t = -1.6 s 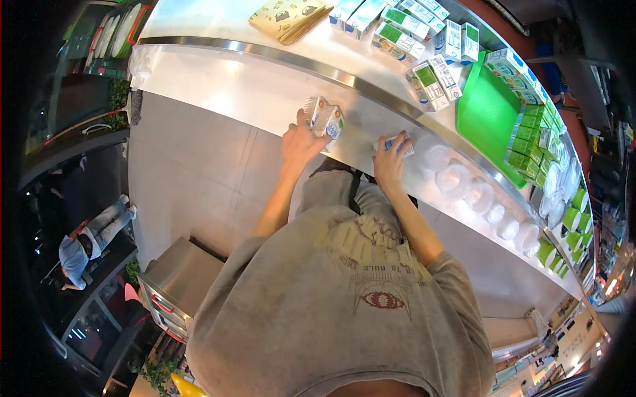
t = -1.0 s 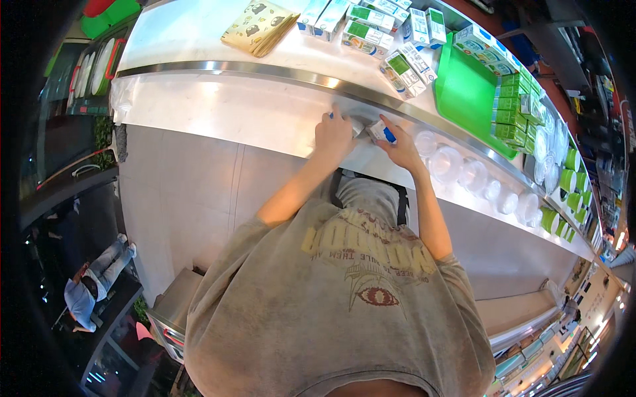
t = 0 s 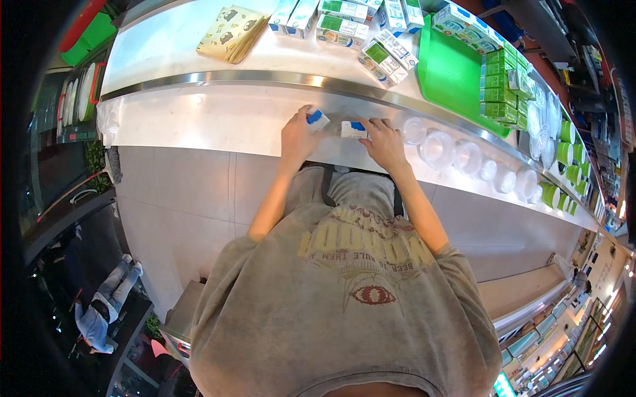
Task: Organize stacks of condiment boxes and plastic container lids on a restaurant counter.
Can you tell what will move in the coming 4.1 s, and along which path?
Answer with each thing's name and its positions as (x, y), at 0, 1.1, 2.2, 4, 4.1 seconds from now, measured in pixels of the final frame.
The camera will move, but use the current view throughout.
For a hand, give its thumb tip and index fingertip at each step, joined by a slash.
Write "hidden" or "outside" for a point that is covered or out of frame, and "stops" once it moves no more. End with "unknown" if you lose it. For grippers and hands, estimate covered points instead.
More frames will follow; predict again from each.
white and blue milk carton: (317, 120) (412, 130) (439, 26) (457, 29) (457, 29)
white and blue milk carton: (353, 129) (457, 63) (479, 39) stops
white and blue milk carton: (378, 129) (484, 75) (496, 51) stops
white and blue milk carton: (381, 64) (381, 64) (381, 64) (365, 67) (365, 66)
left hand: (320, 130)/(309, 106) (394, 146)/(407, 123) (427, 40)/(420, 22) (366, 80)/(353, 50) (364, 80)/(353, 50)
right hand: (362, 142)/(363, 120) (472, 81)/(476, 61) (459, 131)/(461, 123) (402, 71)/(391, 44) (404, 72)/(392, 44)

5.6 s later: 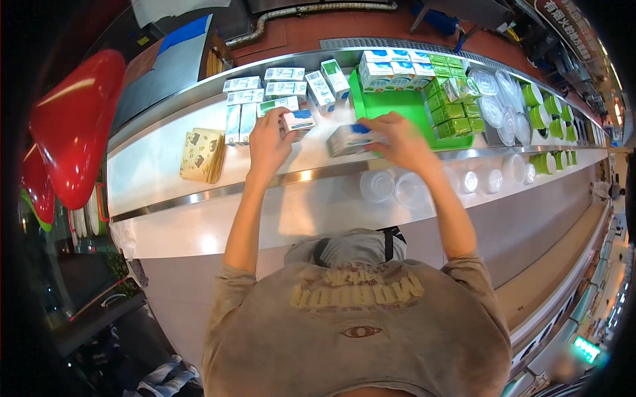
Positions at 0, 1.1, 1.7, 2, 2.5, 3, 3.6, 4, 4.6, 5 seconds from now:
white and blue milk carton: (347, 140) (408, 85) stops
white and blue milk carton: (376, 135) (430, 86) stops
white and blue milk carton: (297, 121) (383, 86) stops
white and blue milk carton: (319, 90) (319, 90) (319, 90) (315, 80) (306, 155) (278, 162) (312, 135) (312, 137) (312, 138) (323, 146)
white and blue milk carton: (335, 78) (335, 78) (335, 78) (335, 78) (335, 78) (333, 81) (335, 126) (336, 129) (377, 118) (404, 112)
white and blue milk carton: (277, 106) (277, 106) (277, 106) (277, 106) (277, 106) (277, 106) (277, 106) (277, 106) (282, 105) (288, 118)
left hand: (294, 133)/(292, 114) (377, 97)/(366, 81) (345, 107)/(347, 91) (325, 106)/(337, 96) (311, 162)/(301, 146) (275, 165)/(266, 159) (314, 144)/(302, 127) (312, 146)/(304, 127) (300, 111)/(293, 97) (287, 125)/(285, 109)
right hand: (370, 147)/(364, 122) (415, 98)/(417, 81) (411, 95)/(421, 81) (424, 95)/(423, 83) (349, 100)/(351, 77) (334, 92)/(350, 79) (340, 138)/(322, 118) (336, 141)/(323, 121) (331, 137)/(328, 129) (343, 152)/(341, 137)

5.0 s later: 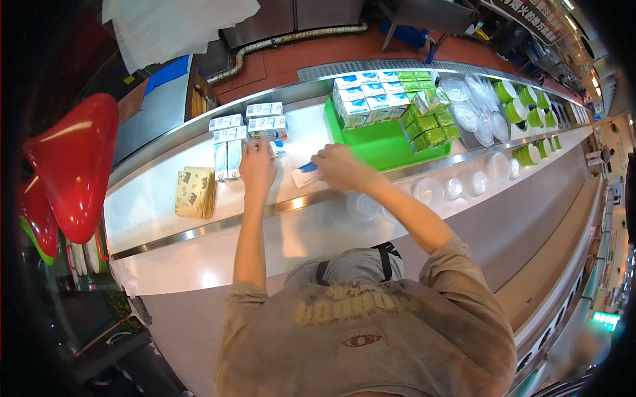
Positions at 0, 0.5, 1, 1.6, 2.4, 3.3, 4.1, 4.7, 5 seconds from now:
white and blue milk carton: (306, 174) (387, 123) (383, 118) stops
white and blue milk carton: (379, 132) (409, 122) (403, 114) stops
white and blue milk carton: (272, 150) (355, 140) (358, 125) (357, 123) (362, 122) stops
white and blue milk carton: (221, 161) (221, 161) (221, 161) (221, 161) (222, 159) (232, 184) (271, 182) (250, 192) (261, 179)
white and blue milk carton: (236, 159) (236, 159) (236, 159) (236, 159) (237, 157) (248, 188) (264, 167) (245, 174) (260, 160)
left hand: (272, 157)/(268, 141) (352, 152)/(343, 134) (352, 143)/(339, 125) (362, 139)/(336, 131) (247, 173)/(209, 168) (253, 206)/(238, 188) (278, 191)/(259, 152) (247, 192)/(241, 177) (268, 197)/(242, 172)
right hand: (327, 177)/(323, 163) (402, 136)/(399, 117) (392, 135)/(395, 117) (390, 129)/(395, 117) (397, 132)/(401, 116) (257, 197)/(253, 153) (284, 198)/(288, 156) (267, 194)/(278, 159) (268, 189)/(265, 147)

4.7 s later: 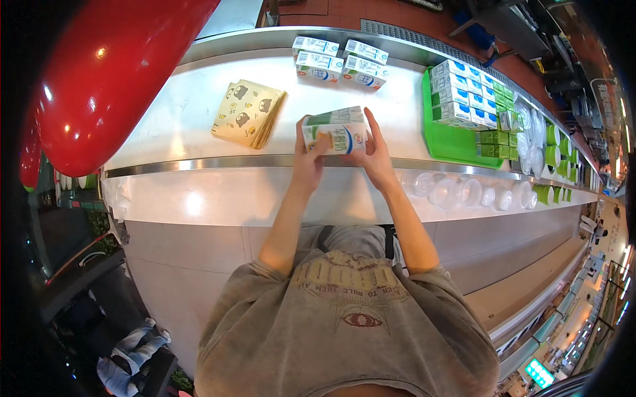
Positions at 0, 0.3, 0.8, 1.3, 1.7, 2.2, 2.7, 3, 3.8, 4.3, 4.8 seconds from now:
white and blue milk carton: (335, 139) (357, 130) (355, 137) (307, 127) (325, 119) (336, 118) (339, 116) (343, 121) (453, 131) stops
white and blue milk carton: (335, 117) (363, 109) (359, 117) (358, 119) (360, 119) (360, 119) (361, 119) (365, 124) (469, 136) (473, 133) (476, 131)
white and blue milk carton: (365, 71) (365, 71) (365, 71) (365, 71) (365, 71) (374, 84) (383, 121) (417, 126) (481, 138) (488, 135) (491, 135)
left hand: (330, 137)/(319, 116) (348, 149)/(326, 112) (350, 151)/(339, 121) (306, 138)/(298, 119) (321, 135)/(314, 107) (343, 134)/(348, 101) (343, 130)/(344, 107) (344, 133)/(344, 110) (449, 141)/(454, 122) (438, 144)/(427, 120) (399, 142)/(392, 125)
right hand: (349, 146)/(367, 112) (351, 141)/(366, 96) (367, 148)/(357, 105) (359, 132)/(354, 106) (366, 107)/(376, 85) (384, 95)/(396, 81) (372, 129)/(371, 109) (371, 134)/(373, 116) (465, 142)/(469, 128) (466, 144)/(470, 128) (448, 140)/(451, 141)

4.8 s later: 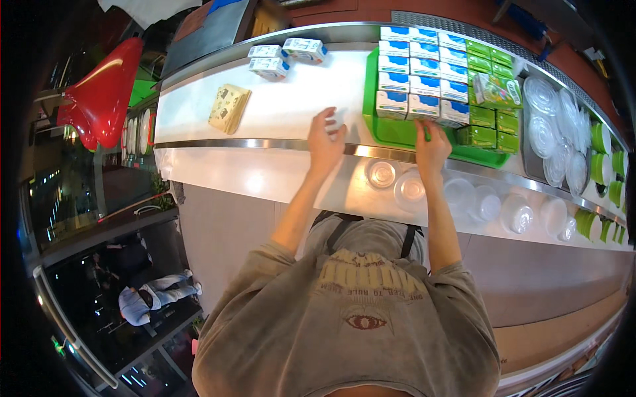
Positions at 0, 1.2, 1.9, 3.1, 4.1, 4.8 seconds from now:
white and blue milk carton: (269, 67) (277, 101) (279, 102) (393, 143) (424, 127) (424, 127)
white and blue milk carton: (305, 50) (315, 52) (290, 97) (418, 146) (456, 132) (452, 133)
white and blue milk carton: (266, 53) (266, 53) (268, 63) (365, 141) (394, 124) (394, 124)
left hand: (343, 127)/(332, 109) (277, 110)/(273, 90) (267, 72)/(268, 55) (372, 153)/(376, 130) (338, 149)/(328, 130) (249, 116)/(238, 109)
right hand: (417, 124)/(424, 126) (328, 64)/(339, 47) (301, 108)/(302, 90) (412, 158)/(412, 133) (442, 139)/(442, 120) (388, 161)/(393, 143)

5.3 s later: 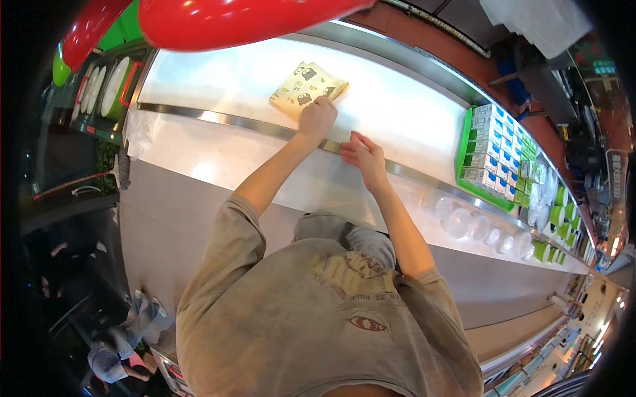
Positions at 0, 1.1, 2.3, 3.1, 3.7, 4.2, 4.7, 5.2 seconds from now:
stack of yellow printed paper bags: (308, 89) (390, 132) (461, 88) (485, 98) (515, 119) stops
left hand: (321, 111)/(319, 104) (378, 128)/(356, 99) (373, 181)/(365, 170) (387, 227)/(387, 221) (405, 216)/(408, 212) (486, 350)/(482, 353) (505, 368)/(502, 373) (527, 347)/(527, 353)
right hand: (354, 137)/(352, 134) (396, 146)/(397, 144) (481, 94)/(471, 82) (496, 105)/(494, 98) (457, 236)/(462, 233) (367, 306)/(365, 307) (404, 310)/(401, 309) (433, 301)/(429, 300)

